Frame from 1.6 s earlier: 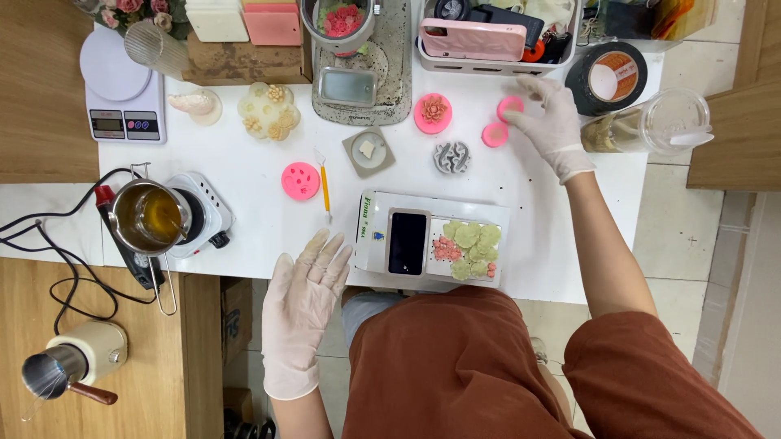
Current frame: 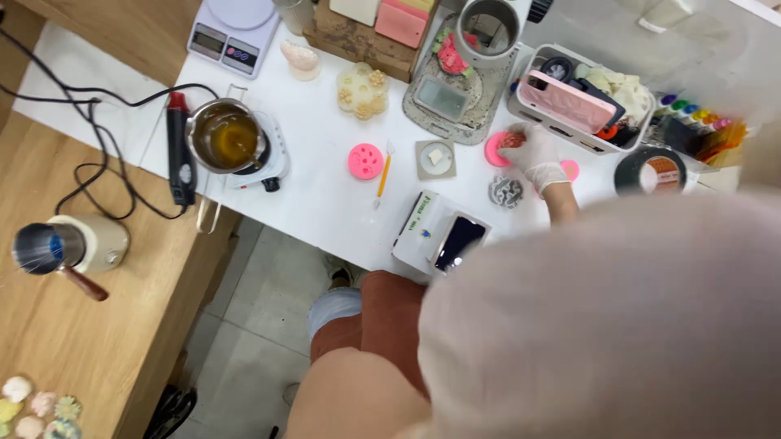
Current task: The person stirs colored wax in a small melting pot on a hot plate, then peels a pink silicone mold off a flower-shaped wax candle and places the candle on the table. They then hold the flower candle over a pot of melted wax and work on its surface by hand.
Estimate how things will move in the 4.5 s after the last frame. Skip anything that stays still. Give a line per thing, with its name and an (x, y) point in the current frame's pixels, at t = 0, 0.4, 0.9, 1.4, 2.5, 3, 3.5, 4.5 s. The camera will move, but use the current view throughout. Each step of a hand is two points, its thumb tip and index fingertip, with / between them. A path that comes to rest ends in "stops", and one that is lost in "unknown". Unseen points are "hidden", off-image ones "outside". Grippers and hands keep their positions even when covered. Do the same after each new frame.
pink flower-shaped wax candle: (512, 139) (523, 154) (305, 247) (217, 275) (234, 258) (234, 251) (210, 246) (219, 252)
left hand: outside/(745, 154) (305, 244)/(303, 225) (289, 254)/(299, 217) (192, 273)/(214, 255) (210, 255)/(221, 235) (218, 245)/(231, 229) (193, 246)/(205, 231) (199, 247)/(208, 236)
right hand: (495, 161)/(501, 138) (510, 154)/(521, 150) (296, 231)/(300, 217) (250, 269)/(257, 263) (249, 264)/(254, 257) (247, 260)/(250, 254) (256, 227)/(259, 232) (234, 250)/(239, 247)

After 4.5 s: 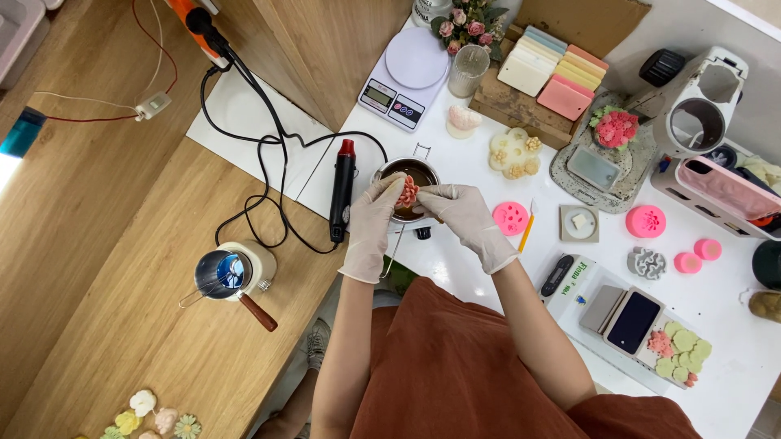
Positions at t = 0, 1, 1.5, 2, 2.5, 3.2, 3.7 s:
pink flower-shaped wax candle: (406, 193) (407, 189) (409, 183) (413, 188) (408, 186) (405, 189) (425, 190)
left hand: (399, 182)/(402, 176) (397, 181)/(401, 172) (392, 178)/(403, 167) (406, 179)/(412, 169) (398, 178)/(406, 173) (396, 177)/(407, 169) (389, 169)/(413, 165)
right hand: (422, 195)/(417, 195) (426, 191)/(419, 195) (432, 188)/(429, 188) (427, 194)/(425, 196) (429, 190)/(427, 191) (431, 181)/(420, 179) (428, 212)/(435, 163)

